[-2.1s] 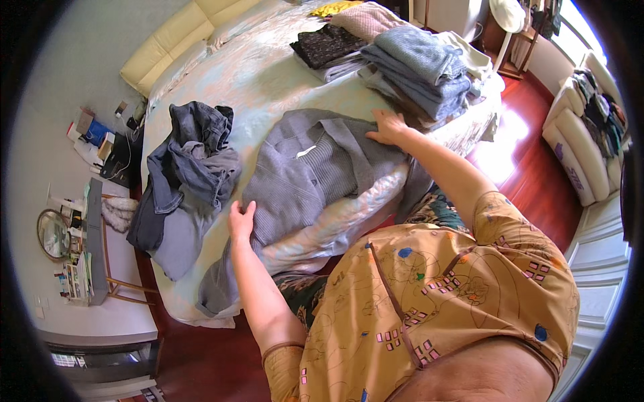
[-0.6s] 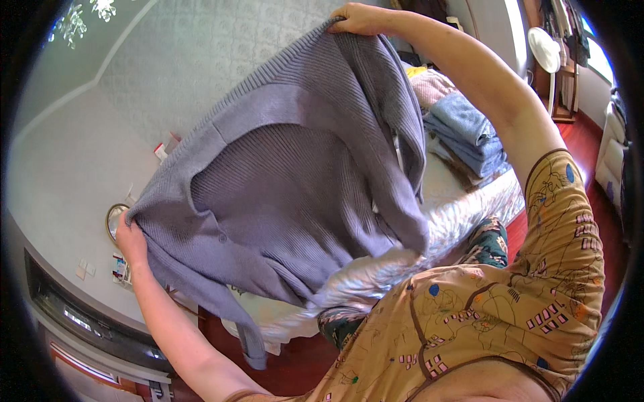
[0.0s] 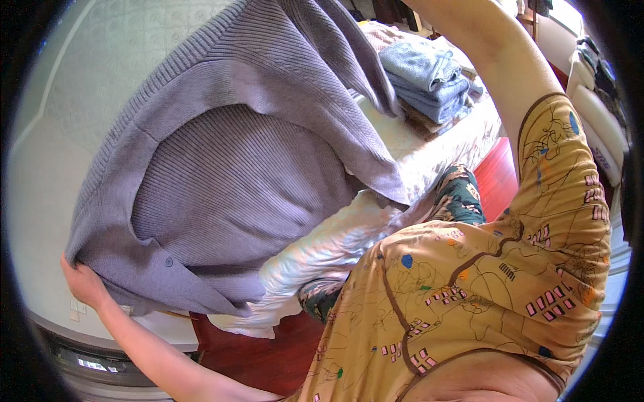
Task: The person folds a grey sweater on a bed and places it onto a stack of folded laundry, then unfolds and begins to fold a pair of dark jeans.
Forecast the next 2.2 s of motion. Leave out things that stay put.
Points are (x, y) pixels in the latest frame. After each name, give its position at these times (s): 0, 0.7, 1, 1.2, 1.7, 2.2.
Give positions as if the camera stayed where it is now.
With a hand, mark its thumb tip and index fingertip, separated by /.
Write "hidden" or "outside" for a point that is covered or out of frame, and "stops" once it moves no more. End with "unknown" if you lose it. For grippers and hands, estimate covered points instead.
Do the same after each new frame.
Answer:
grey ribbed knit cardigan sweater: (236, 166) (258, 206) (274, 211) (285, 213) (295, 206) (302, 181)
left hand: (72, 263)/(63, 251) (101, 239)/(86, 229) (180, 161)/(175, 155) (196, 182)/(195, 178) (218, 174)/(213, 173) (246, 194)/(239, 184)
right hand: outside (170, 58)/(155, 64) (163, 153)/(159, 153) (234, 132)/(246, 141) (318, 126)/(308, 134) (261, 32)/(260, 25)

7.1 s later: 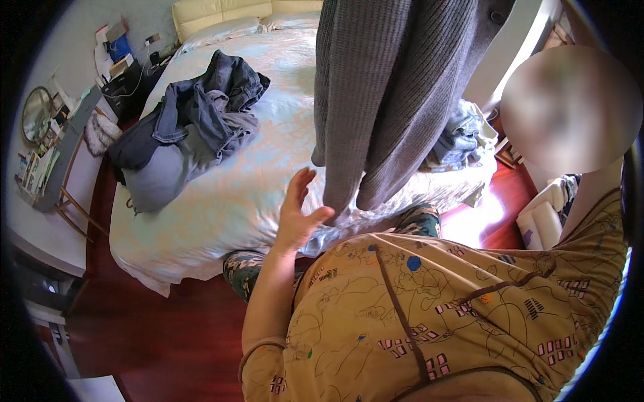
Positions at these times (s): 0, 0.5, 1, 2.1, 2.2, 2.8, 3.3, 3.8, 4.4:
grey ribbed knit cardigan sweater: hidden (407, 83) (433, 75) (384, 39) (345, 45) (281, 164) (291, 161) (298, 162) (290, 168)
left hand: (330, 208)/(305, 170) (358, 207)/(359, 194) (286, 165)/(285, 155) (86, 247)/(85, 187) (130, 291)/(131, 226) (252, 322)/(259, 304) (195, 343)/(196, 331) (183, 309)/(183, 299) (199, 308)/(200, 298)

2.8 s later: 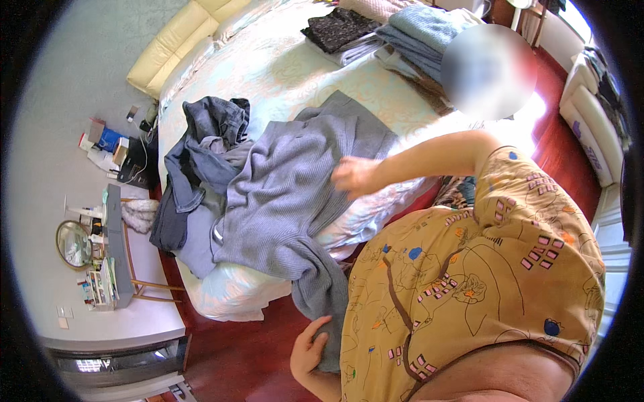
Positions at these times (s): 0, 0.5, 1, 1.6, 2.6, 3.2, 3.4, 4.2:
grey ribbed knit cardigan sweater: (292, 186) (297, 182) (303, 182) (301, 187) (293, 197) (197, 140) (296, 163) (316, 155)
left hand: (326, 338)/(327, 321) (282, 376)/(280, 366) (266, 350)/(264, 341) (277, 346)/(276, 338) (64, 345)/(63, 332) outside/(105, 396) (267, 363)/(267, 353) (295, 327)/(297, 322)
right hand: (349, 200)/(338, 193) (329, 135)/(331, 121) (345, 108)/(345, 108) (373, 146)/(368, 133) (270, 18)/(264, 18) outside (391, 98)/(386, 96) (399, 137)/(405, 135)

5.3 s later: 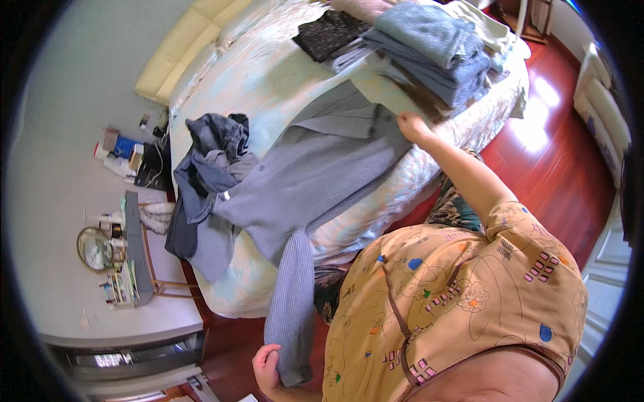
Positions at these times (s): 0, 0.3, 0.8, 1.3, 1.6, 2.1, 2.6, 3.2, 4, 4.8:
grey ribbed knit cardigan sweater: (312, 171) (312, 180) (306, 177) (315, 173) (313, 177) (320, 175) (319, 172) (321, 172) (316, 175) (300, 162)
left hand: (279, 351)/(282, 345) (334, 334)/(337, 333) (258, 226)/(253, 222) (238, 208)/(230, 208) (244, 234)/(238, 229) (272, 213)/(265, 215) (250, 210)/(245, 205) (255, 193)/(253, 193) (246, 193)/(242, 189) (220, 212)/(213, 208)
right hand: (396, 118)/(396, 122) (396, 127)/(401, 123) (396, 130)/(404, 120) (398, 129)/(404, 126) (402, 137)/(404, 132) (371, 158)/(365, 144) (372, 100)/(373, 103) (379, 113)/(374, 108) (353, 94)/(350, 92) (340, 75)/(336, 69)

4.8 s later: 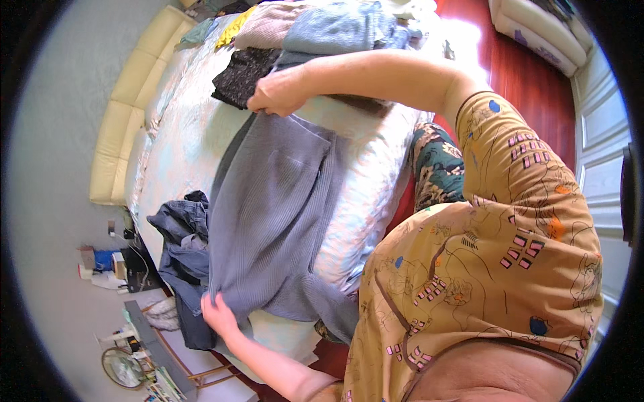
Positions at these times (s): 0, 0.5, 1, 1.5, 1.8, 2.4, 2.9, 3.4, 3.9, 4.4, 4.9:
grey ribbed knit cardigan sweater: (270, 216) (268, 252) (287, 226) (295, 226) (293, 230) (299, 218) (297, 230) (296, 228) (289, 228) (289, 228) (300, 223)
left hand: (218, 296)/(211, 295) (206, 381)/(199, 378) (198, 332)/(190, 326) (285, 301)/(277, 297) (328, 295)/(312, 293) (303, 287)/(302, 282) (342, 244)/(337, 238) (351, 248)/(348, 245) (348, 237)/(313, 225) (283, 264)/(260, 270) (282, 258)/(260, 266)
right hand: (269, 115)/(262, 111) (250, 99)/(240, 92) (286, 94)/(279, 95) (321, 137)/(337, 130) (351, 153)/(353, 144) (342, 138)/(344, 136) (321, 145)/(346, 143) (316, 135)/(314, 128) (279, 205)/(268, 188) (270, 234)/(257, 224) (352, 161)/(369, 148)

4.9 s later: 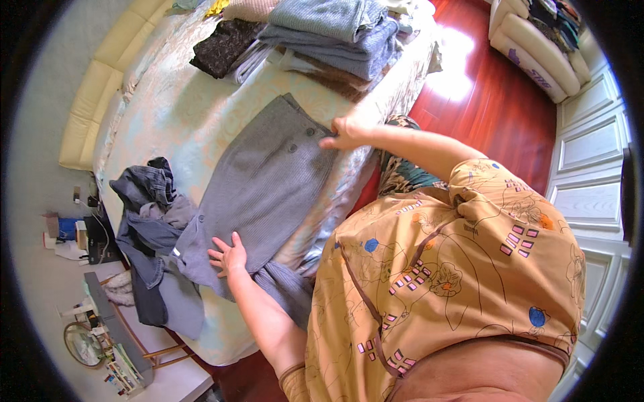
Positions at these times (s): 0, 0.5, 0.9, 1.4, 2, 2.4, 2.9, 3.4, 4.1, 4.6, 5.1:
grey ribbed knit cardigan sweater: (260, 196) (248, 194) (253, 197) (251, 197) (252, 202) (257, 208) (257, 204) (257, 204) (257, 204) (250, 218) (243, 228)
left hand: (238, 230)/(215, 237) (286, 205)/(270, 186) (303, 205)/(290, 195) (283, 172)/(277, 159) (307, 194)/(305, 174) (293, 235)/(281, 217) (252, 206)/(224, 209) (240, 210)/(213, 212) (251, 282)/(241, 279) (329, 334)/(320, 327) (317, 354)/(297, 335)
right hand: (321, 141)/(340, 132) (314, 138)/(303, 138) (333, 142)/(334, 145) (341, 140)/(340, 132) (331, 143)/(337, 136) (343, 130)/(347, 128) (278, 158)/(271, 134) (250, 179)/(241, 150) (288, 180)/(268, 167) (281, 179)/(262, 164) (279, 190)/(254, 182)

